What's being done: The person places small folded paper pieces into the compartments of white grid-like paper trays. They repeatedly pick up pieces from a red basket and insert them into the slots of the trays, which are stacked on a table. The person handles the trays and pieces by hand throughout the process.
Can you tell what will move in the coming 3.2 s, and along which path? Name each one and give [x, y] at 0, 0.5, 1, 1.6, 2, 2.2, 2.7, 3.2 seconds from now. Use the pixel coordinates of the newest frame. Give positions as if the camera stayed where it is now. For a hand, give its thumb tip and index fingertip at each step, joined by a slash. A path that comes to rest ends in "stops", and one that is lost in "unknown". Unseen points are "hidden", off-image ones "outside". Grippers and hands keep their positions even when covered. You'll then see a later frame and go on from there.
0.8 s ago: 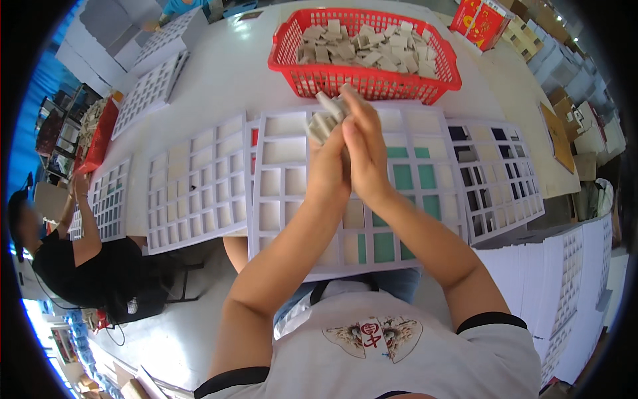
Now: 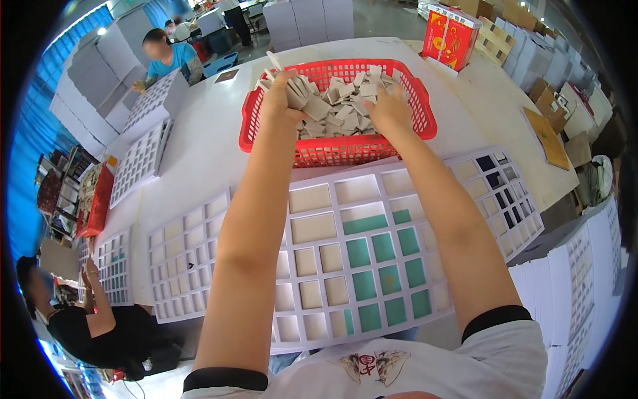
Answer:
bunch of grey cardboard pieces: [289, 88] [230, 238] [296, 362] [319, 364] [319, 361] [317, 360] [350, 367] [348, 362]
small grey cardboard piece: hidden [330, 259] [318, 322] [313, 327] stops
small grey cardboard piece: hidden hidden hidden [343, 312] [342, 321] [340, 323] stops
small grey cardboard piece: hidden hidden hidden hidden hidden hidden [339, 355] [348, 343]
left hand: [293, 69]/[292, 74] [221, 231]/[233, 205] [312, 381]/[309, 347] [334, 379]/[333, 350] [334, 376]/[332, 346] [331, 377]/[333, 346] [353, 387]/[370, 352] [360, 374]/[356, 322]
right hand: [365, 101]/[374, 83] [337, 256]/[327, 247] [325, 323]/[315, 316] [345, 318]/[343, 309] [351, 316]/[343, 309] [355, 332]/[344, 323] [349, 350]/[347, 347] [361, 350]/[357, 347]

